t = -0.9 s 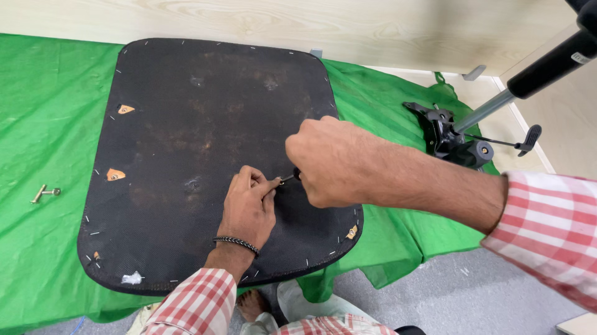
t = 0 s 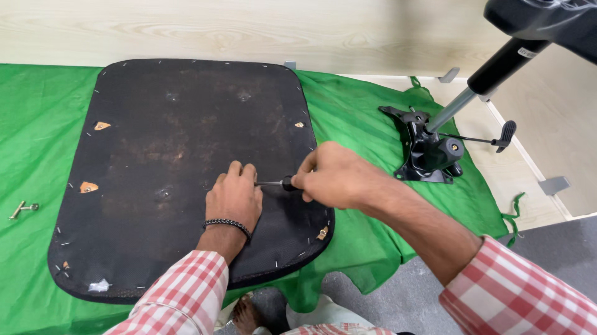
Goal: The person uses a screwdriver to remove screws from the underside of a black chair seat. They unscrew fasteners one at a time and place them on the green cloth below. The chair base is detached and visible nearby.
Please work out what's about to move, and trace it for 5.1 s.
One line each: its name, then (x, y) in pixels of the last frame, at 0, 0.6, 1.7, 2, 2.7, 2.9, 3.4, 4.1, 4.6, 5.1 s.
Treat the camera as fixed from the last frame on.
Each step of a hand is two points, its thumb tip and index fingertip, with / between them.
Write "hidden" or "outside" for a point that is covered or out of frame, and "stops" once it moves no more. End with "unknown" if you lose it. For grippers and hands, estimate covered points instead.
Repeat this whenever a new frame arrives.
black-handled screwdriver: (290, 183) (386, 160) (386, 154) (384, 142) (300, 140) (285, 131) (276, 111) (276, 102) (271, 80) (267, 79)
brass screw: hidden (336, 147) (336, 155) (323, 144) (240, 126) (235, 114) (240, 104) (245, 105) stops
left hand: (258, 190)/(250, 181) (337, 169)/(332, 154) (328, 155)/(331, 152) (323, 146)/(323, 141) (242, 131)/(244, 121) (238, 118)/(236, 110) (239, 106)/(240, 97) (245, 109)/(246, 102) stops
right hand: (298, 181)/(304, 189) (390, 173)/(395, 163) (391, 163)/(395, 156) (388, 154)/(391, 143) (302, 152)/(313, 135) (289, 143)/(299, 127) (281, 124)/(291, 110) (280, 111)/(289, 96) (273, 87)/(279, 72) (270, 83)/(276, 67)

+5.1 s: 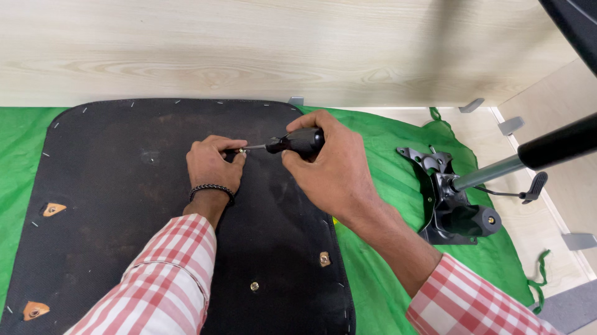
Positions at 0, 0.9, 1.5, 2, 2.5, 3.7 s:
black-handled screwdriver: (283, 144) (255, 96) (256, 88) (258, 94) (263, 94) (264, 98)
left hand: (243, 155)/(246, 147) (243, 148)/(241, 142) (251, 145)/(248, 144) (248, 146)/(251, 141) (251, 144)/(252, 142) (251, 142)/(255, 138)
right hand: (287, 152)/(294, 128) (246, 99)/(259, 56) (226, 92)/(260, 77) (246, 100)/(249, 66) (243, 100)/(255, 59) (249, 107)/(263, 69)

